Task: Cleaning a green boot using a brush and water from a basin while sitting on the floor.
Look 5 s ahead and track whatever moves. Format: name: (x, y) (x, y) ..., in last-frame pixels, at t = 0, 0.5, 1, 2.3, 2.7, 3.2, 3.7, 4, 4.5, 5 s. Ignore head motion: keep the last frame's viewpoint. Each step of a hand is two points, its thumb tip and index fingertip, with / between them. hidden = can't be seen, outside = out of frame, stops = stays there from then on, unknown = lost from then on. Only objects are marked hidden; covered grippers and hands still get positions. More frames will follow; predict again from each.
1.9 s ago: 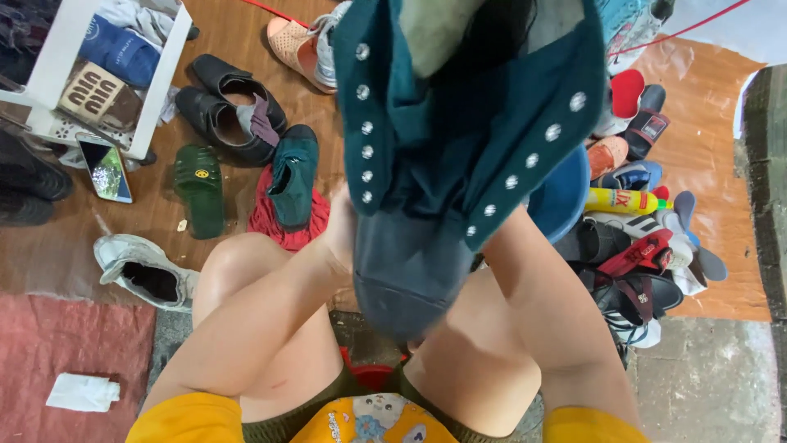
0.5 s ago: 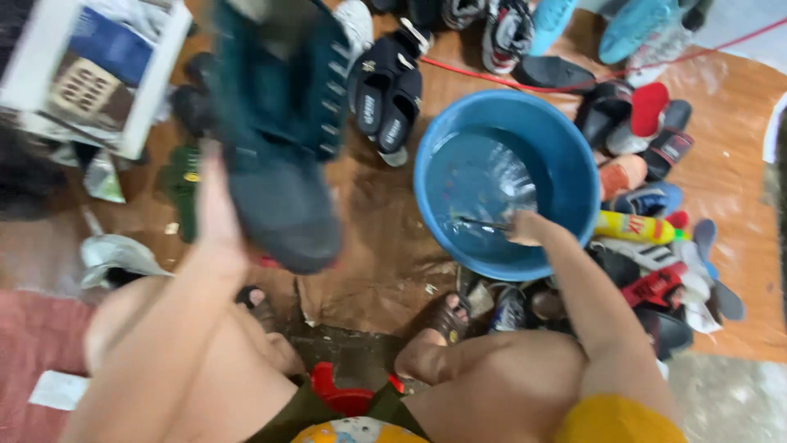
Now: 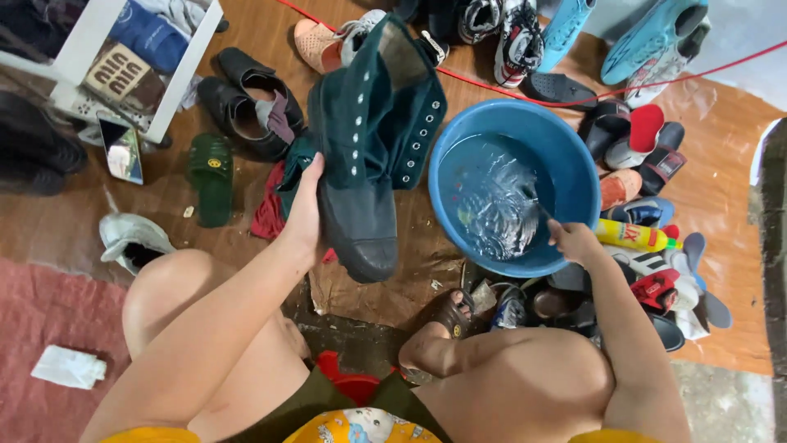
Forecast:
dark green canvas boot: (369, 150) (334, 112) (294, 106) (288, 109) (295, 116) (303, 134) (309, 138) (310, 132) (313, 119) (309, 114)
dark toothbrush: (541, 209) (442, 231) (418, 248) (383, 280) (390, 285) (419, 267) (418, 262) (415, 262) (393, 287) (427, 238)
left hand: (319, 143)/(349, 159) (256, 135)/(310, 123) (200, 151)/(254, 109) (214, 139)/(268, 96) (227, 134)/(267, 99) (242, 135)/(321, 99) (254, 141)/(344, 118) (258, 142)/(350, 121) (253, 145)/(305, 110) (253, 143)/(270, 117)
right hand: (549, 222)/(552, 244) (481, 257)/(481, 262) (439, 285)/(442, 281) (418, 305)/(427, 303) (425, 304)/(426, 294) (443, 294)/(442, 290) (436, 291)/(434, 300) (436, 292)/(430, 295) (421, 305)/(422, 299) (446, 278)/(436, 293)

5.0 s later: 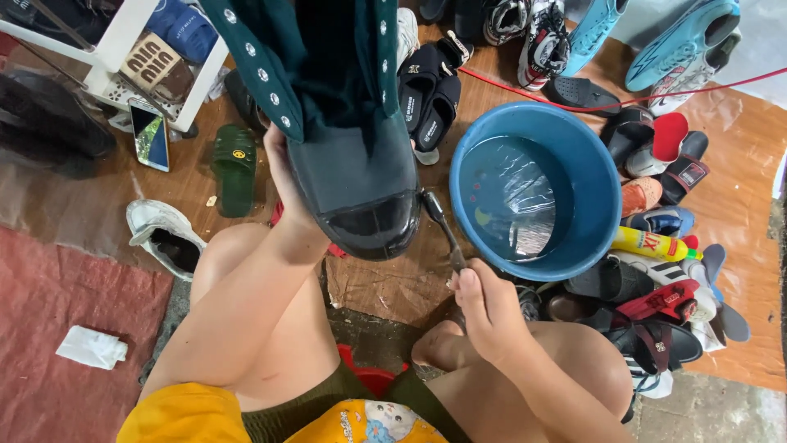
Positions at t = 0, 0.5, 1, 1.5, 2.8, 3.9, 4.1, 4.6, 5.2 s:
dark green canvas boot: (338, 105) (336, 108) (347, 113) (338, 107) (319, 101) (330, 104) (329, 104) (322, 106) (346, 104)
dark toothbrush: (448, 234) (445, 234) (419, 261) (417, 263) (412, 261) (437, 240) (447, 227) (448, 225) (413, 240)
left hand: (283, 131)/(300, 105) (268, 116)/(309, 97) (250, 102)/(309, 95) (244, 128)/(290, 94) (255, 160)/(284, 121) (274, 174)/(294, 135) (275, 170)/(298, 126) (247, 150)/(282, 103) (294, 112)/(333, 104)
right hand: (465, 274)/(454, 289) (465, 272)/(452, 288) (453, 286)/(459, 302) (439, 288)/(447, 297) (441, 284)/(448, 293) (463, 276)/(466, 285) (469, 268)/(473, 279) (470, 260)/(461, 276) (445, 262)/(451, 256)

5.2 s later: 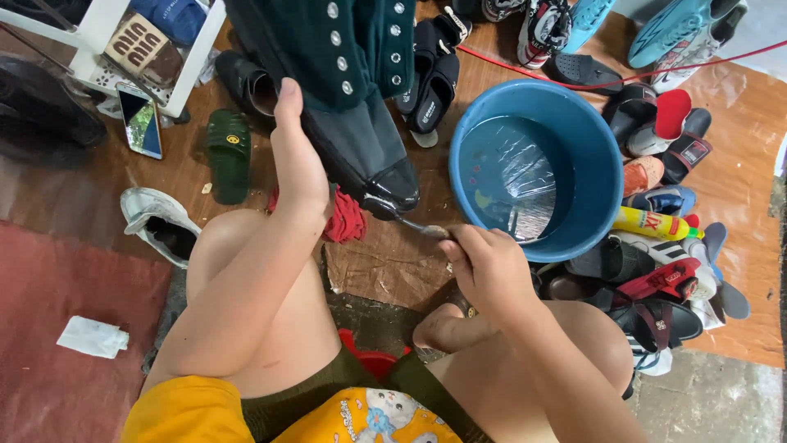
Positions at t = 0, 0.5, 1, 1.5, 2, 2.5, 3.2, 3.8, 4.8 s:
dark green canvas boot: (338, 80) (337, 89) (359, 87) (356, 87) (377, 81) (394, 79) (421, 76) (481, 77) (375, 91)
dark toothbrush: (412, 224) (434, 230) (421, 226) (423, 232) (413, 222) (410, 214) (417, 192) (452, 145) (462, 176)
left hand: (281, 88)/(325, 81) (276, 88)/(307, 73) (306, 99)/(330, 84) (291, 98)/(325, 82) (316, 119)/(346, 89) (322, 125)/(353, 96) (354, 136)/(367, 82) (409, 170)/(383, 96) (274, 78)/(337, 58)
right hand: (445, 246)/(451, 240) (467, 254)/(468, 257) (455, 248)/(464, 256) (462, 252)/(463, 250) (448, 246)/(455, 252) (438, 237)/(448, 250) (440, 220)/(440, 233) (467, 195)/(459, 202) (492, 211)/(465, 219)

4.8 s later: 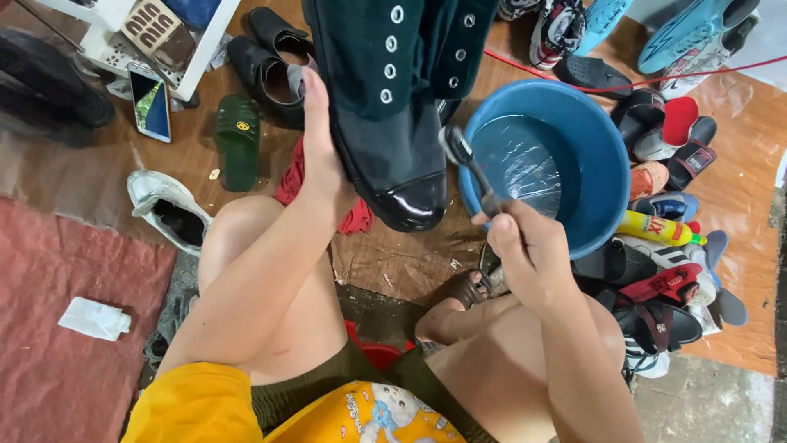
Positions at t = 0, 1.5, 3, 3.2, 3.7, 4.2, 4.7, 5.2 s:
dark green canvas boot: (393, 86) (356, 131) (367, 137) (375, 136) (378, 133) (375, 130) (379, 135) (391, 151)
dark toothbrush: (477, 176) (435, 260) (482, 206) (494, 198) (510, 181) (530, 161) (573, 140) (594, 144)
left hand: (293, 68)/(356, 50) (370, 161)/(433, 175) (371, 195)/(371, 214) (367, 197)/(369, 215) (356, 200)/(365, 215) (344, 199)/(359, 208) (325, 210)/(351, 208) (323, 213)/(365, 194)
right hand: (508, 213)/(478, 220) (475, 268)/(463, 251) (517, 232)/(497, 221) (527, 228)/(503, 218) (543, 210)/(512, 210) (564, 196)/(527, 197) (596, 187)/(552, 195) (616, 198)/(563, 207)

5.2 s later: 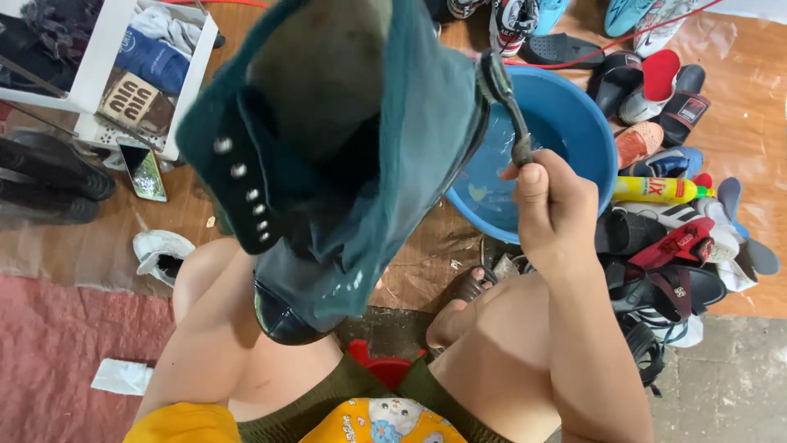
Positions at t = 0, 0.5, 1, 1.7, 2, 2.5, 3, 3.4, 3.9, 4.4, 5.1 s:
dark green canvas boot: (344, 160) (377, 252) (383, 284) (398, 296) (402, 305) (378, 292) (381, 276) (408, 259) (415, 255) (415, 258) (398, 262)
dark toothbrush: (513, 113) (509, 174) (510, 216) (516, 221) (518, 218) (513, 214) (501, 211) (510, 189) (489, 202) (517, 187) (465, 227)
left hand: (284, 229)/(333, 206) (278, 252)/(343, 202) (283, 290)/(322, 266) (306, 298)/(340, 275) (307, 302)/(344, 283) (288, 297)/(330, 264) (282, 294)/(322, 264) (316, 280)/(347, 268) (358, 241)/(374, 247) (363, 254)/(379, 249) (369, 268)/(377, 251)
right hand: (542, 160)/(503, 180) (535, 223)/(492, 245) (545, 251)/(515, 293) (546, 245)/(538, 301) (551, 244)/(546, 299) (544, 250)/(509, 279) (534, 245)/(501, 279) (537, 223)/(517, 256) (519, 220)/(526, 246) (542, 220)/(538, 229) (499, 244)/(500, 243)

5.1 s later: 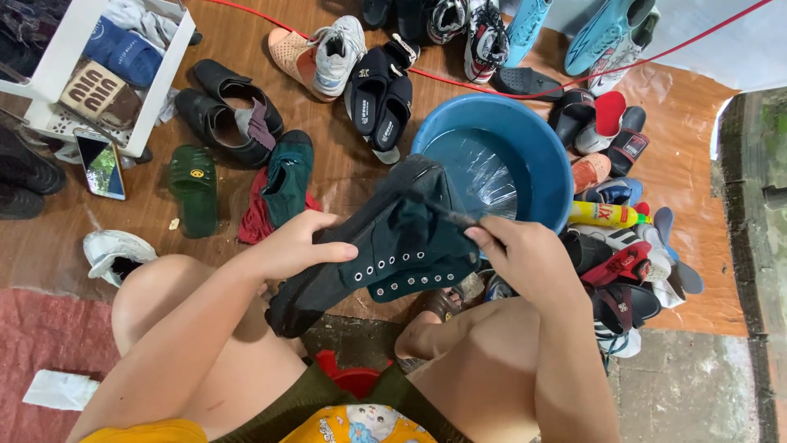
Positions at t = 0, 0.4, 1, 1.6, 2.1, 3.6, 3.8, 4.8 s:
dark green canvas boot: (381, 246) (388, 242) (398, 169) (419, 174) (408, 159) (370, 130) (381, 130) (286, 128)
dark toothbrush: (445, 214) (461, 211) (483, 163) (544, 122) (555, 111) (461, 164) (412, 169) (534, 165)
left hand: (354, 250)/(361, 237) (358, 250)/(363, 240) (378, 212)/(374, 202) (362, 200)/(374, 230) (346, 181)/(380, 200) (283, 139)/(339, 123) (292, 138)/(346, 125) (240, 135)/(270, 120)
right hand: (476, 229)/(477, 230) (482, 230)/(489, 233) (462, 209)/(469, 215) (493, 166)/(505, 149) (486, 164)/(492, 157) (478, 203)/(461, 232) (436, 211)/(444, 234) (544, 203)/(545, 190)

